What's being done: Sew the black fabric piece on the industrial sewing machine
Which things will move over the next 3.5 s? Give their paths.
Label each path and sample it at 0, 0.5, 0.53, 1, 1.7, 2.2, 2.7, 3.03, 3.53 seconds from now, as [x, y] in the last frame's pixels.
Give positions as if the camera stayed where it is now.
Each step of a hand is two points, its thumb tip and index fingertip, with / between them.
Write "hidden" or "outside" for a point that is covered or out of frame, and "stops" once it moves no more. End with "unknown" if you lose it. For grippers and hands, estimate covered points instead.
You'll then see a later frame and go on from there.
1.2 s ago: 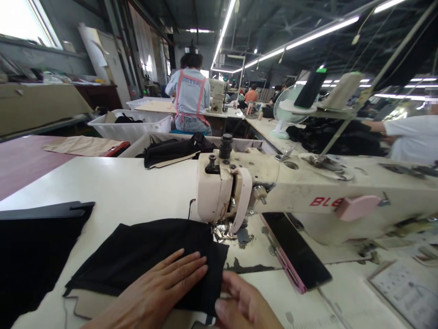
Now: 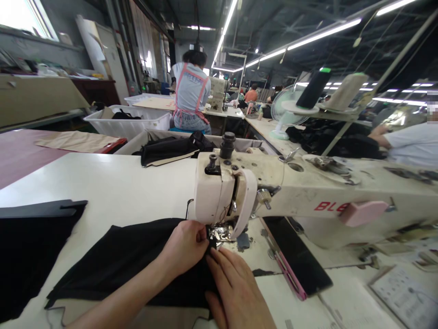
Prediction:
black fabric piece with beige edge: [133, 261] [139, 253] [140, 253] [141, 246] [138, 259] [137, 252] [144, 237] stops
left hand: [202, 242]/[203, 247] [203, 235]/[205, 237] [203, 235]/[205, 237] unknown
right hand: [217, 290]/[206, 260] [210, 278]/[205, 249] [210, 278]/[205, 249] [212, 274]/[205, 247] [230, 298]/[216, 275] [225, 288]/[207, 269] [226, 275]/[210, 246] [224, 275]/[211, 248] [226, 274]/[212, 249]

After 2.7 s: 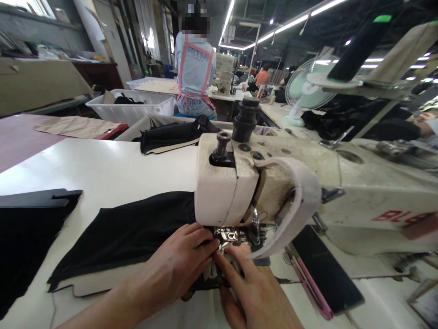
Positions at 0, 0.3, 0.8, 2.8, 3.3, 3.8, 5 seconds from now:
black fabric piece with beige edge: [133, 240] [134, 240] [136, 240] [143, 241] [144, 241] [140, 241] [133, 247]

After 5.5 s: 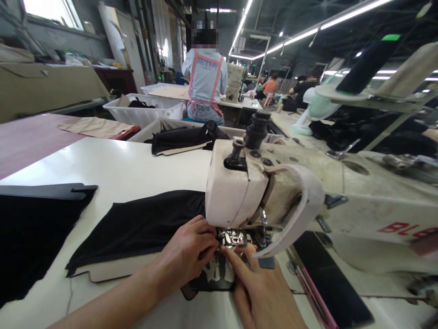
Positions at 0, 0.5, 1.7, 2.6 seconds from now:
left hand: [216, 243]/[216, 256] [216, 242]/[216, 255] [215, 237]/[216, 248] [214, 228]/[217, 233]
right hand: [244, 284]/[222, 249] [249, 283]/[225, 250] [242, 277]/[223, 243] [250, 280]/[235, 265]

